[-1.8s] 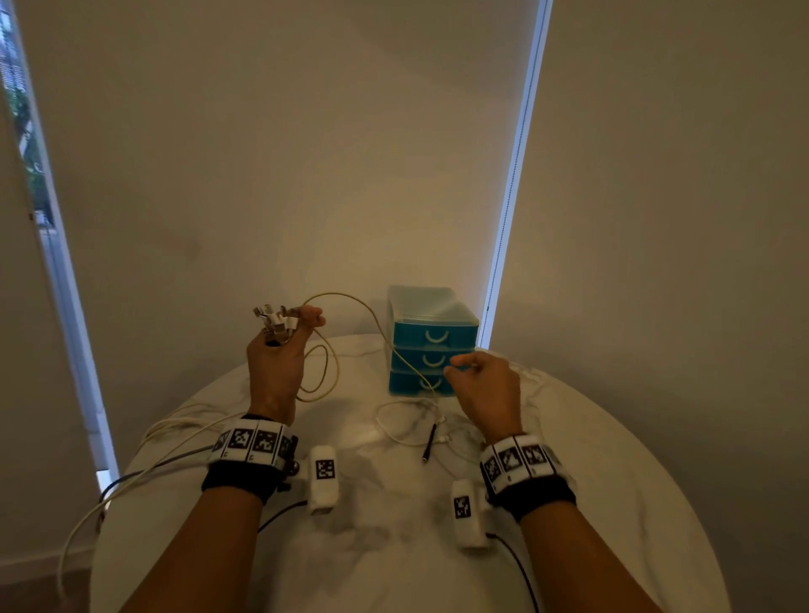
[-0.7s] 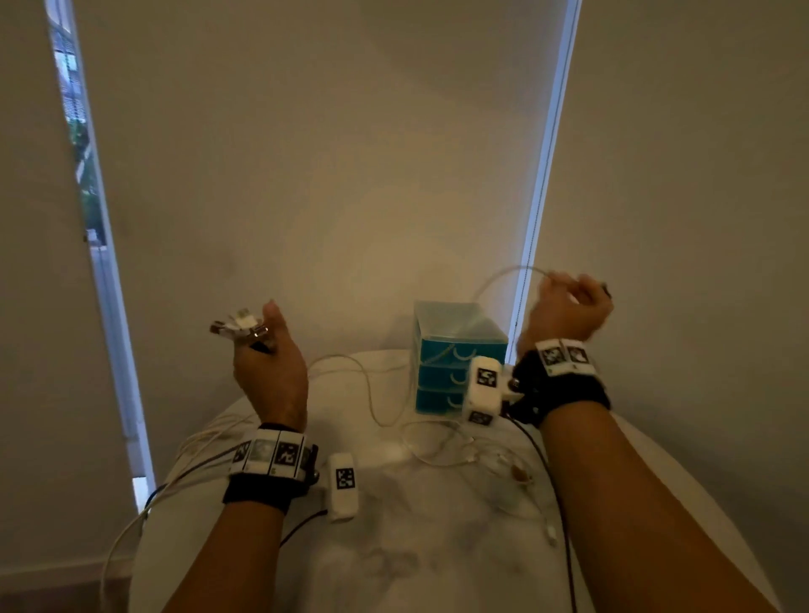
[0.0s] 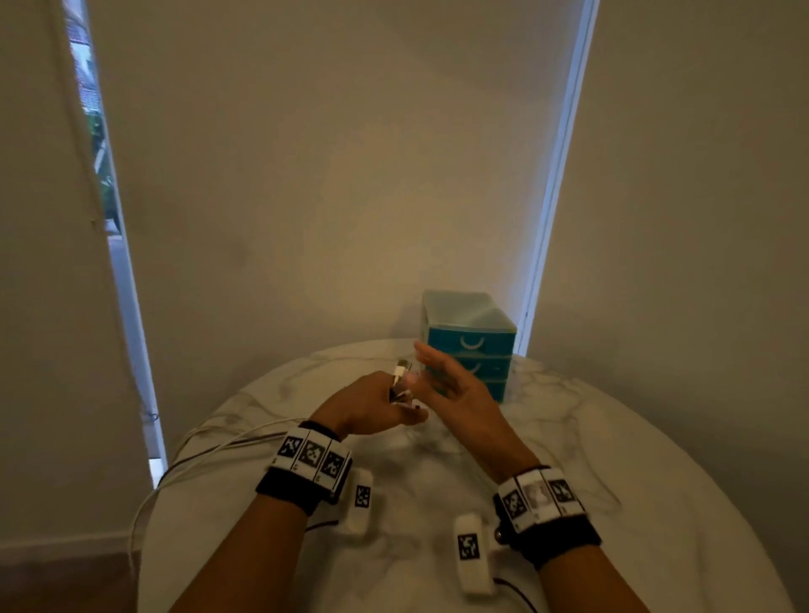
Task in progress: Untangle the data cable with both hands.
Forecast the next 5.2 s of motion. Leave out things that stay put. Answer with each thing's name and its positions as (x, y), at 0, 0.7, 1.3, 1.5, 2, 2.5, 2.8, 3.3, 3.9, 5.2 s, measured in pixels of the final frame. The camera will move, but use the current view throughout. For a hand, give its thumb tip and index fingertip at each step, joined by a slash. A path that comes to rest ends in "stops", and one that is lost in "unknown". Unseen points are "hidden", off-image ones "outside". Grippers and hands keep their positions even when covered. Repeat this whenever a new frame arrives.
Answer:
bunch of white and black data cables: (403, 386) (424, 415) (430, 381) (406, 373) (440, 408) (432, 365) (405, 364) (388, 414) (418, 423) (411, 407)
left hand: (424, 412)/(420, 409) (428, 387)/(404, 401) (422, 353)/(432, 382) (402, 338)/(412, 346) (449, 426)/(451, 439) (429, 368)/(424, 389) (362, 322)/(389, 354) (334, 320)/(345, 338) (412, 338)/(405, 361) (410, 366)/(415, 348)
right hand: (412, 374)/(418, 343) (506, 393)/(497, 405) (475, 381)/(468, 377) (448, 410)/(438, 414) (490, 365)/(458, 374) (490, 376)/(484, 365) (442, 397)/(439, 379) (469, 390)/(463, 405) (521, 361)/(505, 351) (511, 384)/(494, 373)

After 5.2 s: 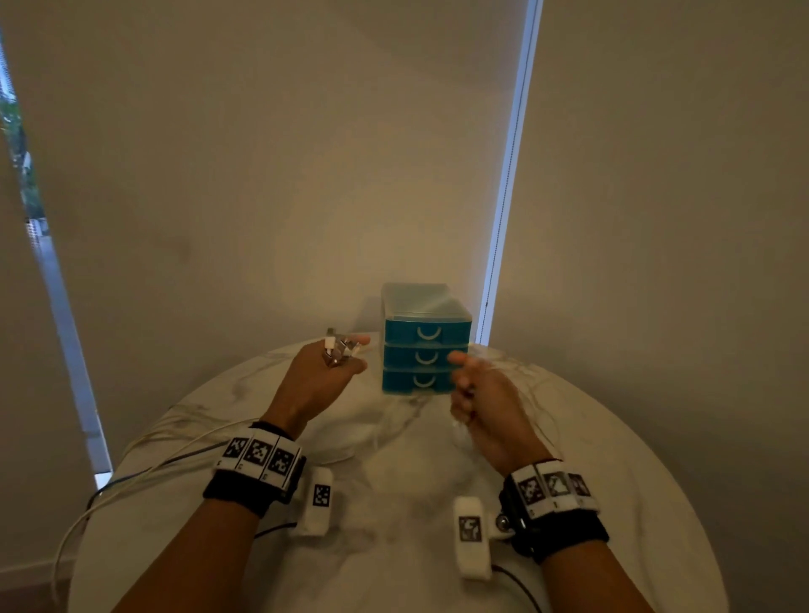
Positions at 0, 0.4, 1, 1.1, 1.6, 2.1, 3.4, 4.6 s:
bunch of white and black data cables: (367, 398) (383, 408) (362, 369) (362, 353) (354, 382) (347, 375) (229, 327) (361, 375)
left hand: (364, 357)/(370, 339) (413, 396)/(407, 404) (342, 323)/(343, 329) (331, 314)/(334, 319) (339, 319)/(341, 324) (353, 318)/(356, 325) (229, 270)/(240, 306) (373, 349)/(366, 376)
right hand: (465, 370)/(449, 360) (397, 452)/(374, 456) (460, 386)/(457, 393) (468, 388)/(471, 393) (426, 383)/(415, 388) (362, 403)/(364, 408) (375, 289)/(382, 289) (422, 357)/(413, 361)

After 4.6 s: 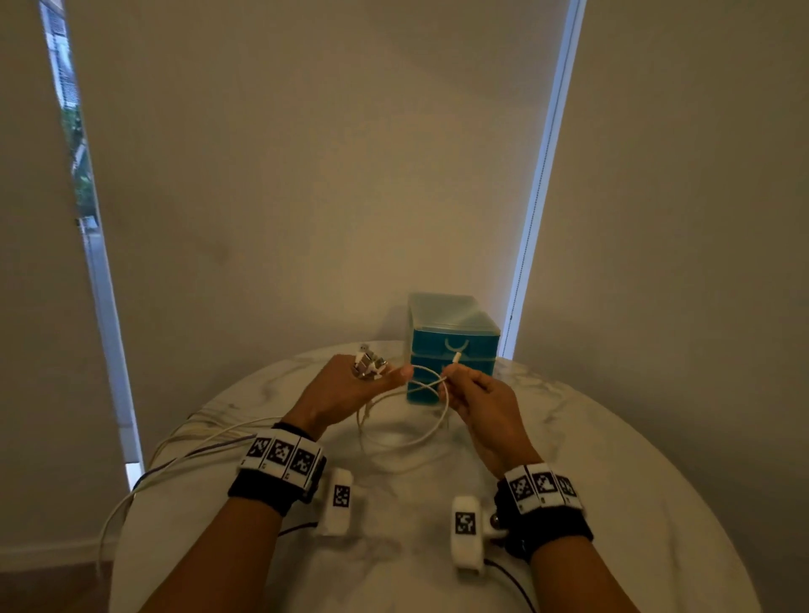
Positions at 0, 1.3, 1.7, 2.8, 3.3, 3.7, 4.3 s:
bunch of white and black data cables: (392, 386) (358, 376) (381, 360) (320, 346) (335, 339) (292, 349) (296, 356)
left hand: (406, 361)/(397, 387) (359, 326)/(365, 352) (396, 350)/(370, 353) (296, 325)/(307, 350) (345, 333)/(336, 350) (310, 333)/(313, 348) (309, 340)/(309, 352)
right hand: (453, 371)/(443, 374) (406, 385)/(412, 395) (443, 374)/(422, 385) (603, 406)/(603, 387) (402, 271)/(396, 281) (381, 345)/(385, 366) (362, 424)/(359, 360)

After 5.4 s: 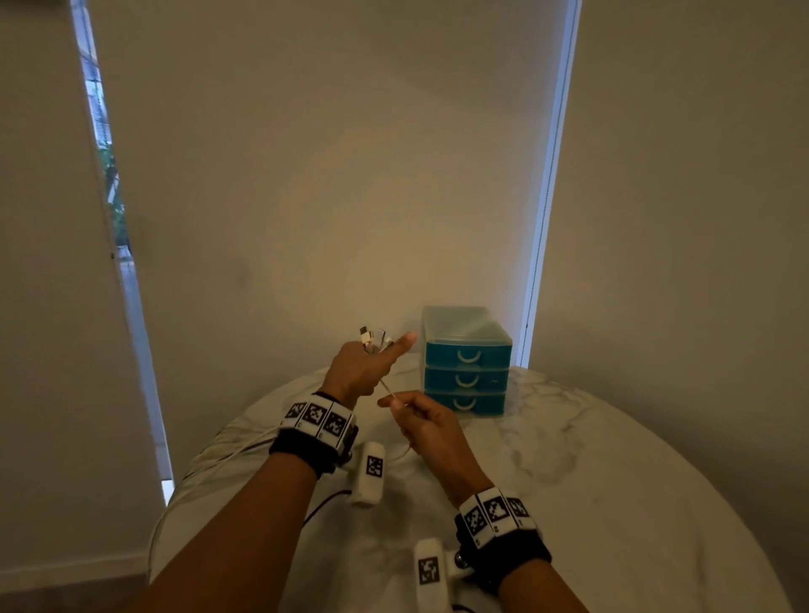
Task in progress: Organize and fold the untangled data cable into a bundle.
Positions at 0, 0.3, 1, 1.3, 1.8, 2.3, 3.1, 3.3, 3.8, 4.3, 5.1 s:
bunch of white and black data cables: (377, 360) (423, 388) (433, 424) (414, 416) (343, 382) (403, 443) (470, 425) (466, 426) (449, 450) (467, 447) (486, 434)
left hand: (410, 330)/(393, 363) (452, 378)/(437, 394) (465, 460)/(445, 371) (374, 446)/(342, 454) (231, 369)/(211, 355) (463, 410)/(448, 430) (482, 400)/(460, 441) (480, 406)/(442, 420) (572, 428)/(566, 407) (550, 364)/(536, 361) (464, 416)/(436, 451)
right hand: (399, 401)/(384, 404) (385, 422)/(391, 399) (447, 376)/(441, 398) (514, 358)/(519, 393) (488, 350)/(480, 384) (483, 370)/(439, 368) (489, 382)/(489, 394) (491, 383)/(491, 389) (487, 397)/(475, 389) (496, 392)/(487, 406) (596, 402)/(618, 415)

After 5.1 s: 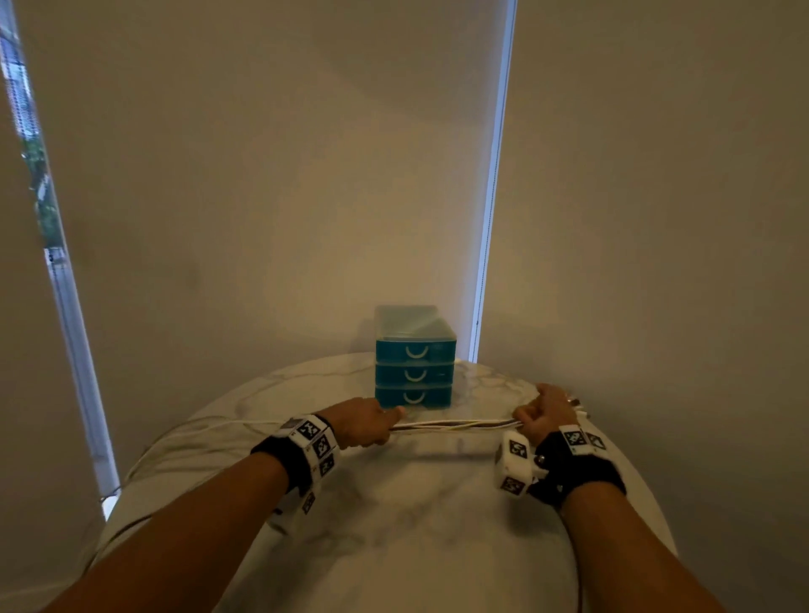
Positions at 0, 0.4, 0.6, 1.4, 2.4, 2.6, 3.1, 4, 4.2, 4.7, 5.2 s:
bunch of white and black data cables: (430, 426) (448, 454) (450, 456) (410, 421) (376, 415) (373, 431) (330, 387) (355, 429) (349, 430) (335, 405) (372, 406)
left hand: (408, 410)/(383, 445) (420, 442)/(419, 443) (427, 440)/(421, 459) (360, 406)/(335, 431) (306, 392)/(287, 419) (308, 396)/(291, 419) (294, 378)/(264, 423) (159, 463)/(199, 377) (241, 383)/(261, 360) (316, 363)/(297, 403) (267, 361)/(244, 383)
right hand: (529, 392)/(546, 403) (576, 382)/(627, 420) (564, 348)/(580, 355) (481, 428)/(499, 422) (442, 423)/(458, 423) (396, 464)/(406, 397) (358, 391)/(376, 413) (321, 417)/(340, 432) (322, 419)/(341, 432) (342, 389)/(351, 425) (451, 390)/(454, 392)

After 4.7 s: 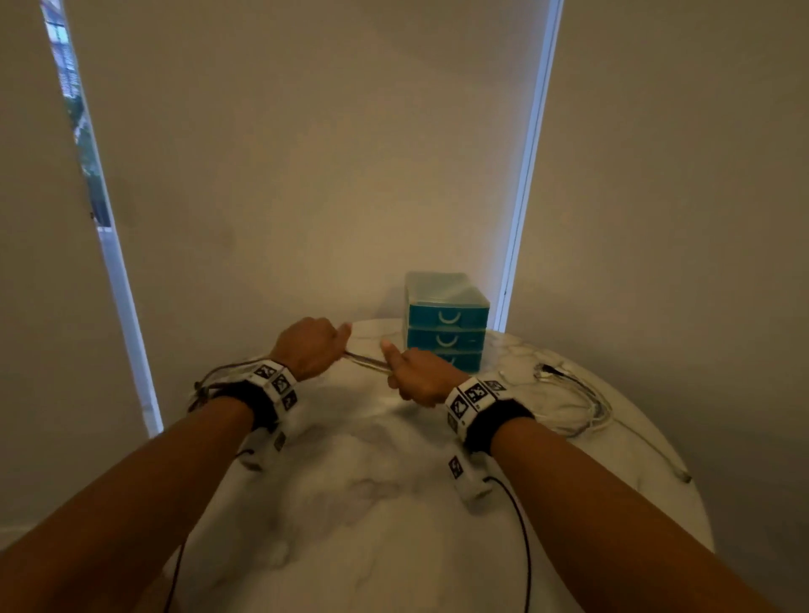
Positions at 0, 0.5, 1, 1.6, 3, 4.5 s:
bunch of white and black data cables: (373, 364) (406, 367) (444, 334) (401, 304) (463, 369) (485, 348)
left hand: (354, 323)/(335, 361) (305, 320)/(283, 341) (434, 300)/(414, 340) (328, 216)/(329, 241) (454, 347)/(445, 397) (505, 296)/(512, 288)
right hand: (381, 348)/(389, 383) (486, 355)/(489, 357) (462, 332)/(468, 346) (458, 363)/(465, 388) (456, 345)/(444, 365) (441, 369)/(447, 380)

